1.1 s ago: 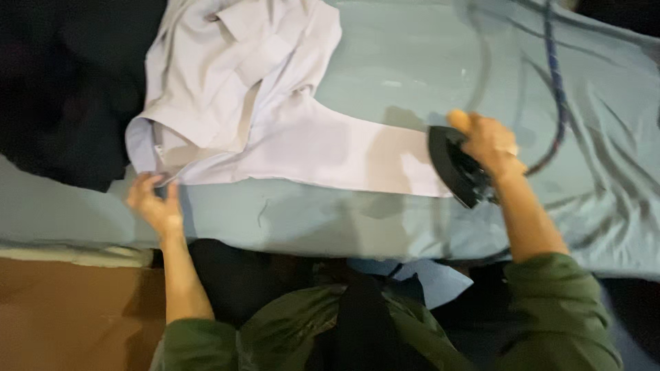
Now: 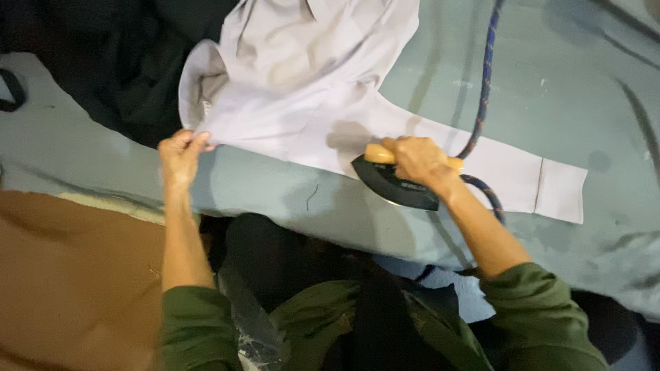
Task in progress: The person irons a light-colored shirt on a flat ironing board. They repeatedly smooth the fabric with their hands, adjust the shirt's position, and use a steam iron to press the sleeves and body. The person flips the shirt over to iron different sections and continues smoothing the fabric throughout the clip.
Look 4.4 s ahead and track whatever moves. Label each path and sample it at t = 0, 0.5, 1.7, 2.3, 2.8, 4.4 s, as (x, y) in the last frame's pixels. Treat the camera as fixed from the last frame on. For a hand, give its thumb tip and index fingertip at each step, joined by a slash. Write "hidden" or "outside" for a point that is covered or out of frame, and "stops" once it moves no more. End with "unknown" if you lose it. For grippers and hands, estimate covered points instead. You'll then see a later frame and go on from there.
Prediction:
black steam iron with yellow handle: (399, 178) (336, 155) (391, 140) (493, 193) (653, 205) outside
pale lilac long-sleeved shirt: (309, 93) (315, 94) (316, 94) (310, 79) (319, 81) outside
left hand: (211, 136)/(211, 145) (232, 130)/(219, 143) (224, 144)/(214, 142) (210, 143)/(205, 140) (244, 113)/(229, 93) unknown
right hand: (400, 161)/(389, 146) (352, 148)/(342, 132) (404, 127)/(395, 115) (492, 178)/(490, 152) (653, 191)/outside outside

